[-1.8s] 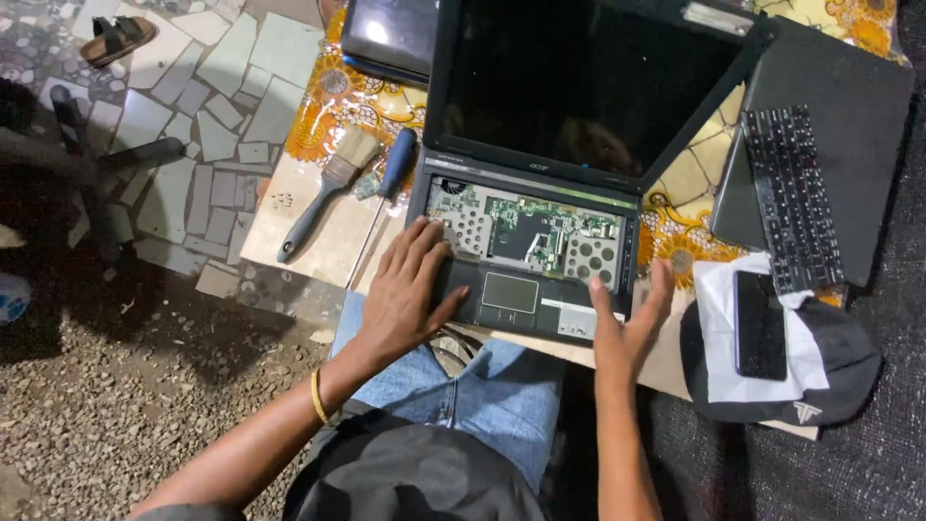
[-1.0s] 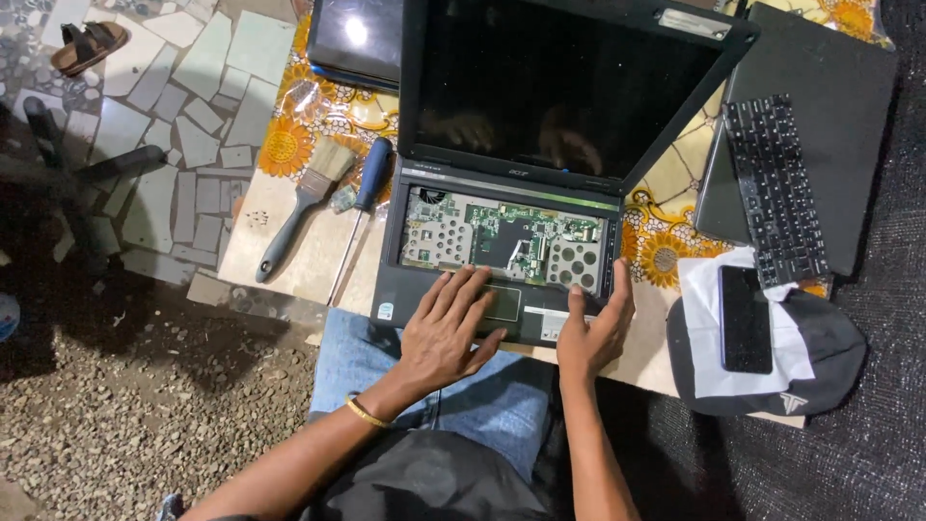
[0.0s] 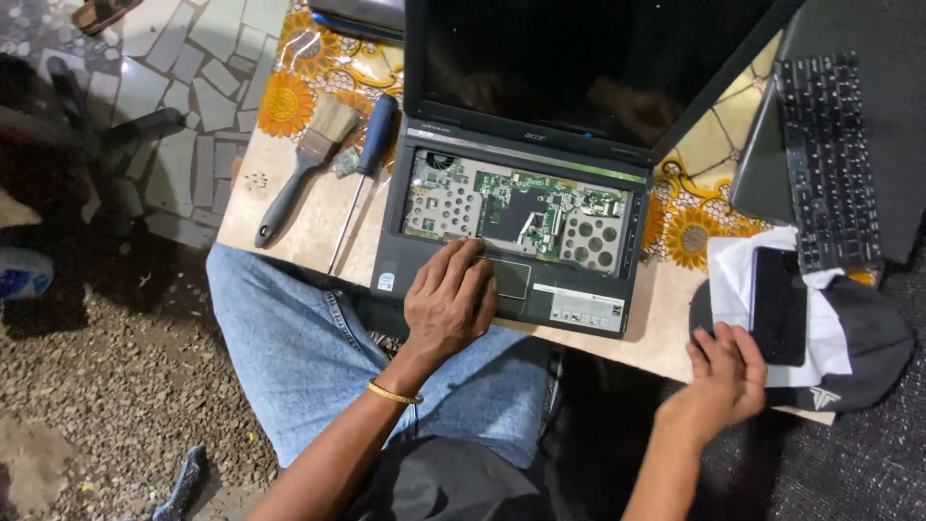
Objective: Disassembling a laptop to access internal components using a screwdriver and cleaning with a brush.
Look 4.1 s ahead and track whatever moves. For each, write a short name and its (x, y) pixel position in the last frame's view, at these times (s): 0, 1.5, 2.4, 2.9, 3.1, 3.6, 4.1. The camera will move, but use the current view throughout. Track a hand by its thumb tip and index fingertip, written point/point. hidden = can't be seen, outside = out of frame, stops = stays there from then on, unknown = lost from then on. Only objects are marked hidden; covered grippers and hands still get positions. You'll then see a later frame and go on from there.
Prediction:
left hand: (491, 273)/(486, 258) (485, 279)/(482, 274) (486, 286)/(483, 277) (480, 291)/(475, 281) (452, 275)/(457, 263) (411, 214)/(399, 202) (409, 215)/(403, 210)
right hand: (719, 347)/(736, 329) (651, 286)/(653, 279) (661, 292)/(669, 290) (665, 322)/(668, 313) (706, 346)/(706, 344) (665, 249)/(658, 245) (492, 219)/(484, 212)

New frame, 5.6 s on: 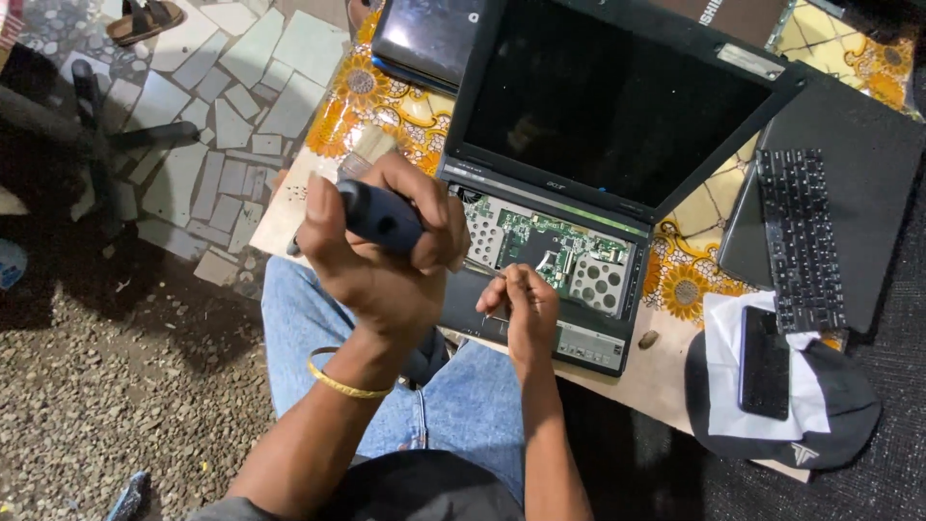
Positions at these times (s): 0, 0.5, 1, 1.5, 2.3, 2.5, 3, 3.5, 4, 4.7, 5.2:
blue-handled screwdriver: (398, 224) (416, 226) (431, 229) (425, 219) (451, 230) (480, 241) (497, 241) (493, 240) (496, 238) (483, 221) (661, 244)
left hand: (318, 189)/(428, 225) (350, 196)/(447, 221) (368, 203)/(461, 230) (357, 188)/(461, 219) (383, 203)/(482, 230) (421, 231)/(510, 245) (436, 227)/(524, 243) (417, 219)/(511, 239) (425, 217)/(516, 238) (394, 195)/(497, 222) (631, 226)/(650, 259)
right hand: (508, 272)/(498, 285) (518, 270)/(508, 286) (535, 268)/(527, 281) (536, 260)/(526, 271) (535, 263)/(530, 274) (544, 262)/(537, 269) (545, 264)/(539, 272) (544, 259)/(534, 271) (544, 264)/(535, 275) (622, 315)/(642, 315) (581, 317)/(606, 314)

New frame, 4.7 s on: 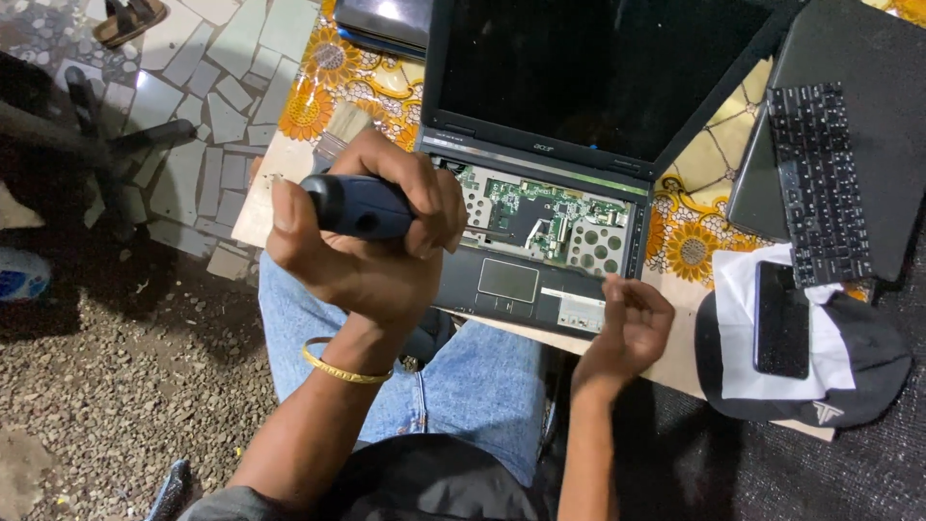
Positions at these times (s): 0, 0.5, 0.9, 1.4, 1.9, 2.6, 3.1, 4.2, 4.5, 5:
blue-handled screwdriver: (379, 211) (583, 220) (555, 212) (556, 203) (580, 203) (542, 199) (527, 192) (558, 220) (549, 210) (555, 213)
left hand: (282, 191)/(418, 208) (577, 198)/(614, 231) (553, 180)/(582, 223) (556, 175)/(584, 216) (575, 183)/(591, 191) (528, 159)/(565, 191) (503, 150)/(551, 187) (549, 187)/(583, 221) (536, 173)/(572, 212) (545, 175)/(579, 213)
right hand: (612, 288)/(634, 286) (571, 292)/(596, 288) (542, 264)/(582, 264) (542, 264)/(581, 262) (543, 264)/(579, 260) (529, 262)/(538, 257) (536, 252)/(540, 264) (536, 259)/(547, 273) stops

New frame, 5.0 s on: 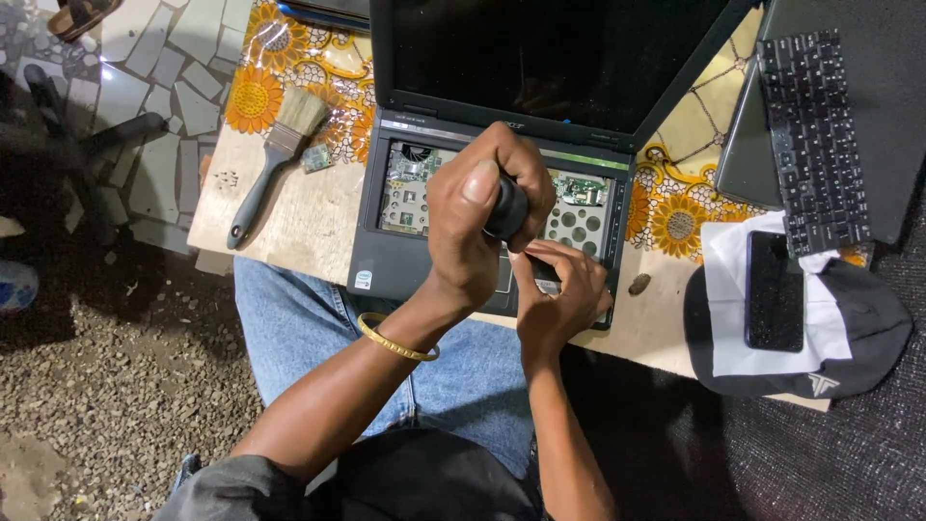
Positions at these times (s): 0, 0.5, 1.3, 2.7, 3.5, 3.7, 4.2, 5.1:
blue-handled screwdriver: (506, 210) (503, 202) (518, 206) (591, 203) (549, 206) (557, 213) (550, 211) (547, 197)
left hand: (486, 168)/(537, 205) (488, 167)/(530, 199) (506, 177)/(542, 201) (589, 178)/(629, 193) (583, 240)/(582, 137) (549, 242)/(592, 143) (585, 235)/(583, 181) (565, 222)/(581, 139)
right hand: (512, 244)/(524, 252) (518, 246)/(525, 247) (520, 249)/(526, 248) (535, 245)/(535, 239) (522, 243)/(523, 244) (552, 229)/(538, 257) (527, 237)/(535, 235) (544, 244)/(544, 233)

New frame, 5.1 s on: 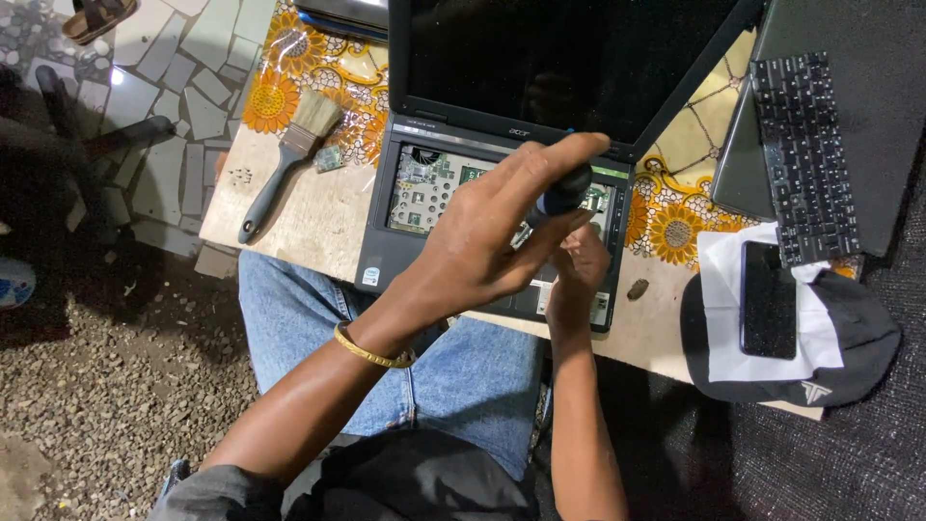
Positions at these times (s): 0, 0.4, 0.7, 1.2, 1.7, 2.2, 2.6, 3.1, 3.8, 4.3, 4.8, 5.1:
blue-handled screwdriver: (561, 191) (543, 175) (544, 177) (545, 177) (550, 186) (566, 234) (544, 212) (489, 195) (417, 244) (433, 250) stops
left hand: (577, 216)/(596, 137) (570, 201)/(575, 114) (570, 203)/(575, 120) (569, 206)/(576, 124) (573, 219)/(582, 140) (587, 259)/(578, 204) (582, 241)/(564, 181) (535, 219)/(505, 164) (425, 178)/(417, 195) (459, 204)/(434, 208) (454, 207)/(430, 208) (448, 203)/(428, 202)
right hand: (550, 245)/(551, 235) (554, 245)/(553, 220) (557, 245)/(556, 219) (560, 245)/(556, 221) (560, 242)/(560, 232) (564, 233)/(554, 229) (554, 234)/(554, 226) (519, 253)/(527, 241) (523, 245)/(522, 253) (523, 249)/(527, 251) (521, 246)/(528, 250) (534, 231)/(533, 228)

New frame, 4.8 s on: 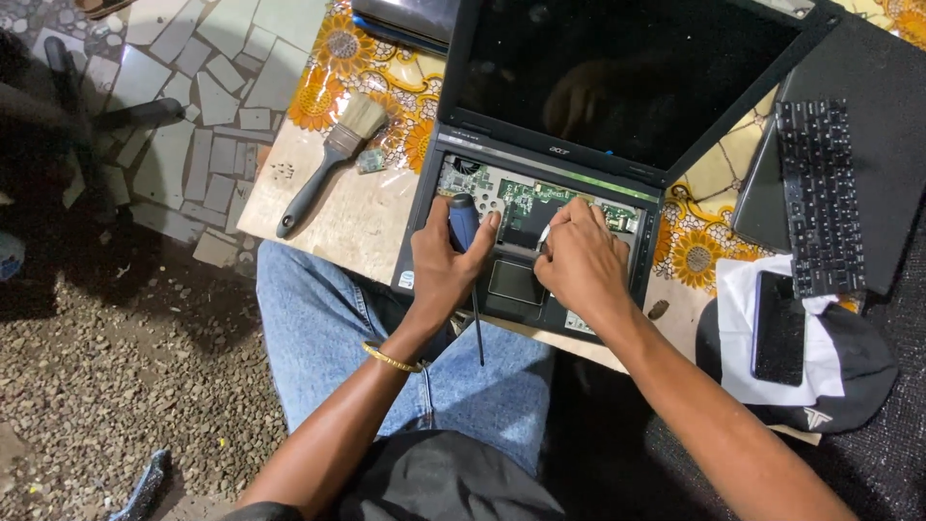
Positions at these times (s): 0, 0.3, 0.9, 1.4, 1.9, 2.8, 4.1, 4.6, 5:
blue-handled screwdriver: (469, 258) (467, 257) (457, 248) (496, 186) (468, 179) (393, 288) (384, 290) (400, 286) (410, 279)
left hand: (499, 215)/(471, 214) (496, 211)/(470, 208) (456, 190)/(453, 198) (496, 144)/(484, 130) (453, 134)/(447, 117) (420, 299)/(430, 265) (416, 298)/(425, 268) (429, 296)/(437, 267) (433, 293)/(439, 264)
right hand: (550, 258)/(557, 263) (570, 244)/(569, 241) (570, 254)/(567, 248) (566, 260)/(567, 251) (531, 330)/(556, 256) (584, 332)/(582, 268) (559, 333)/(568, 274) (534, 326)/(562, 259) (562, 261)/(565, 257)

